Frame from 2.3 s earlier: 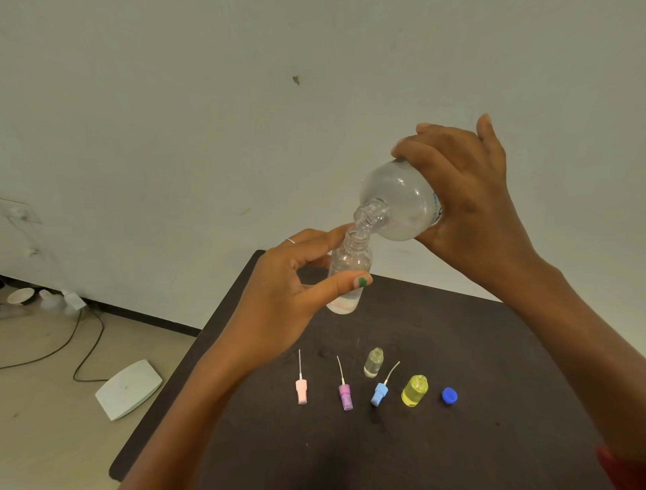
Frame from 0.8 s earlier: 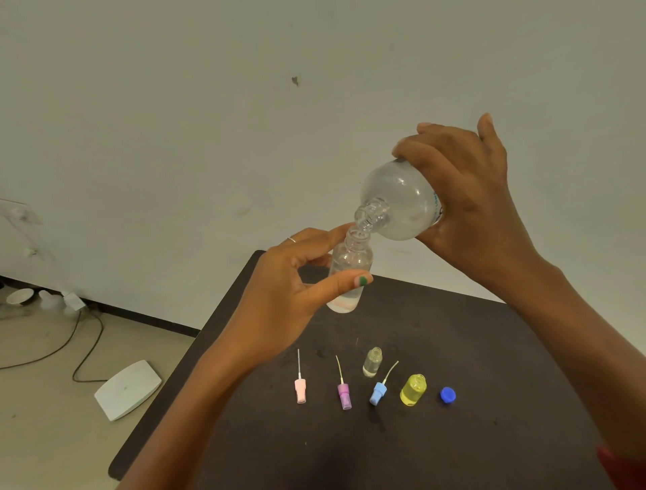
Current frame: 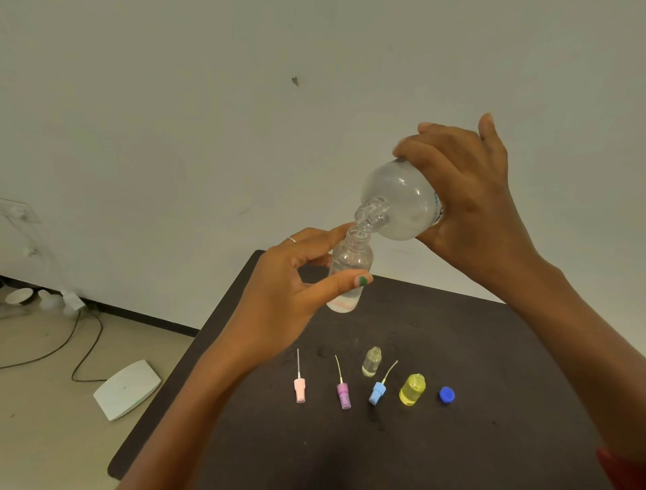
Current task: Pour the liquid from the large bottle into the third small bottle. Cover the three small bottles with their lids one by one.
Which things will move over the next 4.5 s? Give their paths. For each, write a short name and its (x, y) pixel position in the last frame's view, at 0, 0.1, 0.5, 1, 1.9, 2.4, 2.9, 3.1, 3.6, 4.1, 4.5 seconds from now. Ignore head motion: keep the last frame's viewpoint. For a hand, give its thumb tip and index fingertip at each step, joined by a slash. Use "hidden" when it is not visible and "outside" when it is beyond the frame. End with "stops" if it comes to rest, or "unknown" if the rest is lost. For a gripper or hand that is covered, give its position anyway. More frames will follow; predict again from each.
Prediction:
large clear plastic bottle: (402, 200) (402, 200) (403, 201) (405, 215) (441, 280) (444, 334) (437, 346) (436, 346) (437, 343) stops
small clear bottle: (349, 274) (349, 274) (350, 275) (352, 280) (386, 300) (398, 314) (410, 321) (409, 321) (358, 333) (265, 342) (241, 333)
left hand: (366, 271)/(365, 234) (367, 272)/(366, 232) (372, 276)/(366, 234) (371, 281)/(369, 242) (399, 301)/(395, 261) (408, 317)/(394, 283) (419, 323)/(399, 292) (419, 323)/(399, 294) (368, 336)/(349, 306) (276, 344)/(260, 313) (250, 334)/(239, 304)
right hand: (389, 207)/(397, 156) (389, 208)/(398, 157) (390, 211)/(398, 158) (391, 234)/(401, 176) (410, 290)/(433, 251) (425, 342)/(447, 314) (428, 358)/(443, 328) (429, 364)/(446, 323) (427, 316)/(425, 301) (304, 393)/(289, 371) (306, 411)/(299, 393)

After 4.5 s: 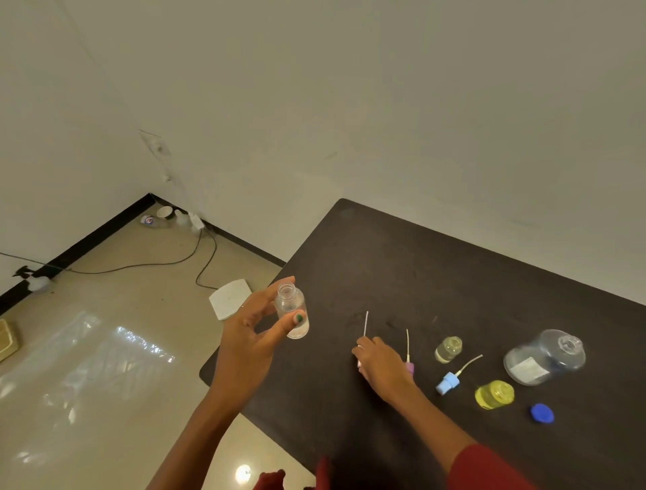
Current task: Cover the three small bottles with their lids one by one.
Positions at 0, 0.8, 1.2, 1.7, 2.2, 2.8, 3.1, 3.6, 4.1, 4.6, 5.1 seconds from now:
small clear bottle: (293, 311) (323, 306) (324, 309) (339, 315) (340, 324) (340, 334) (338, 336) (339, 338) (344, 336) (348, 339) (350, 337)
light pink spray cap: (360, 356) (369, 253) (355, 271) (353, 286) (351, 295) (355, 299) (351, 298) (352, 303) (356, 302) stops
left hand: (301, 315)/(295, 279) (338, 306)/(327, 276) (341, 305)/(329, 278) (357, 311)/(348, 284) (363, 316)/(354, 294) (366, 324)/(358, 298) (361, 320)/(356, 299) (364, 324)/(355, 303) (366, 324)/(362, 306) (368, 325)/(364, 299) (370, 321)/(367, 300)
right hand: (365, 377)/(361, 358) (380, 251)/(372, 235) (374, 258)/(357, 254) (355, 266)/(350, 273) (341, 297)/(344, 283) (348, 311)/(355, 265) (339, 318)/(353, 282) (339, 319)/(345, 279) (343, 312)/(347, 286) (342, 312)/(358, 288) (351, 304)/(357, 277)

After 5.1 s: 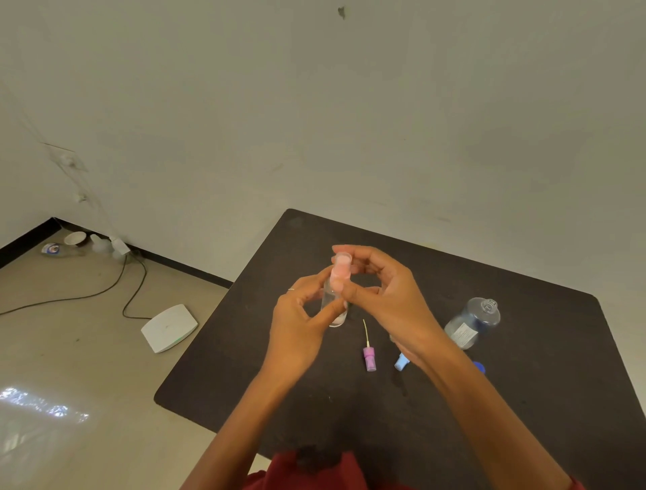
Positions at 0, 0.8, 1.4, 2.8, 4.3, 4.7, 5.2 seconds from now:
small clear bottle: (334, 304) (340, 307) (341, 314) (337, 324) (337, 324) hidden hidden
small pale-tinted bottle: (398, 331) (398, 331) (398, 331) (408, 309) (354, 277) (357, 284) (356, 287)
light pink spray cap: (340, 271) (346, 272) (344, 293) (338, 306) (338, 306) (338, 306) hidden
purple spray cap: (369, 359) (369, 359) (369, 359) (369, 359) (371, 349) (398, 306) (435, 284)
left hand: (347, 291)/(346, 268) (351, 296)/(349, 273) (347, 315)/(345, 290) (348, 323)/(337, 294) (361, 295)/(358, 275) (366, 298)/(359, 275) (368, 297)/(357, 273)
right hand: (332, 275)/(334, 252) (338, 280)/(339, 257) (366, 297)/(366, 275) (410, 311)/(403, 297) (368, 348)/(374, 341) (388, 302)/(394, 298) (423, 290)/(413, 277)

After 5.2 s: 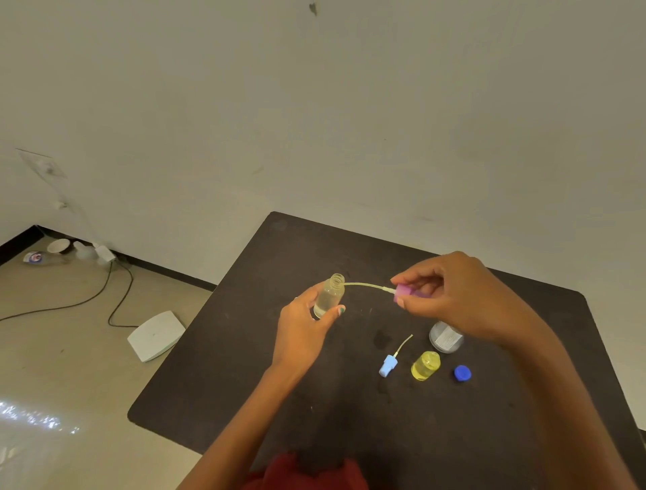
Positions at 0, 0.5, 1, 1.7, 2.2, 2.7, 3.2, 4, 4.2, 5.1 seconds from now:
small pale-tinted bottle: (329, 296) (343, 303) (360, 309) (357, 305) (355, 301) (352, 300) (352, 299) (357, 302) (361, 318) (349, 343)
purple spray cap: (407, 294) (401, 288) (381, 277) (371, 277) (367, 273) (365, 272) (363, 269) (371, 277) (368, 300) (353, 330)
left hand: (344, 306)/(333, 280) (356, 314)/(349, 287) (375, 320)/(369, 290) (374, 313)/(371, 282) (371, 310)/(366, 283) (369, 307)/(366, 283) (369, 306)/(365, 282) (364, 319)/(343, 272) (334, 305)/(324, 275) (327, 321)/(315, 295)
right hand: (396, 299)/(386, 285) (394, 289)/(377, 278) (373, 290)/(357, 273) (363, 286)/(355, 244) (358, 285)/(361, 236) (352, 291)/(362, 233) (355, 287)/(355, 251) (358, 290)/(367, 267) (358, 312)/(362, 291) (363, 346)/(363, 321)

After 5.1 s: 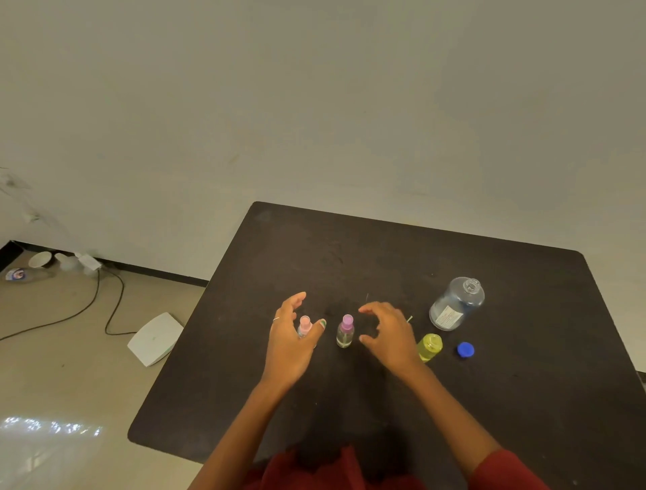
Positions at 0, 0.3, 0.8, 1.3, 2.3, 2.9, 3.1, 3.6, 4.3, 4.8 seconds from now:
small yellow bottle: (429, 348) (427, 349) (433, 333) (376, 336) (338, 317) (333, 317) (328, 316) (331, 318) (334, 327) (336, 328)
light blue spray cap: (388, 354) (388, 354) (388, 354) (388, 354) (389, 353) (385, 244) (368, 253) (351, 277) (346, 294) (347, 294)
left hand: (320, 319)/(305, 292) (327, 313)/(316, 286) (358, 326)/(363, 306) (385, 342)/(381, 303) (360, 317)/(349, 288) (358, 316)/(348, 289) (355, 314)/(344, 289) (359, 314)/(349, 296) (363, 315)/(359, 294) (364, 314)/(360, 292)
right hand: (361, 338)/(359, 312) (418, 351)/(423, 322) (430, 333)/(430, 304) (354, 340)/(354, 298) (396, 365)/(391, 361) (375, 255)/(389, 229) (360, 264)/(374, 234) (346, 284)/(351, 259) (335, 302)/(344, 279) (337, 308)/(341, 271)

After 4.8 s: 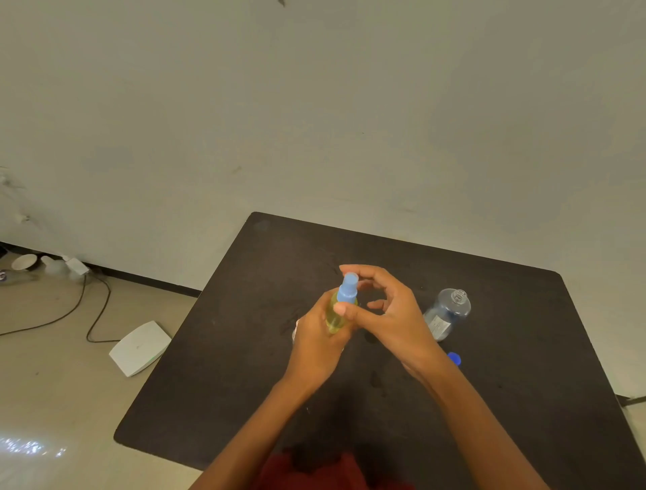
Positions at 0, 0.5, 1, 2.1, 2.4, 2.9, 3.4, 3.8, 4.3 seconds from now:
small yellow bottle: (338, 314) (337, 313) (339, 315) (343, 318) (345, 320) (340, 320) (351, 315) (375, 331) (378, 354)
light blue spray cap: (347, 288) (345, 287) (347, 289) (353, 292) (356, 293) (349, 294) (363, 291) (383, 315) (383, 345)
left hand: (359, 313)/(356, 291) (361, 314)/(356, 290) (360, 318)/(356, 294) (364, 323)/(359, 295) (362, 324)/(360, 291) (353, 319)/(350, 289) (366, 333)/(337, 278) (324, 351)/(290, 302) (327, 355)/(294, 307)
right hand: (336, 303)/(341, 270) (337, 303)/(337, 274) (339, 303)/(341, 278) (341, 307)/(342, 283) (338, 307)/(356, 287) (332, 306)/(352, 289) (347, 315)/(354, 290) (369, 335)/(377, 317) (370, 365)/(377, 343)

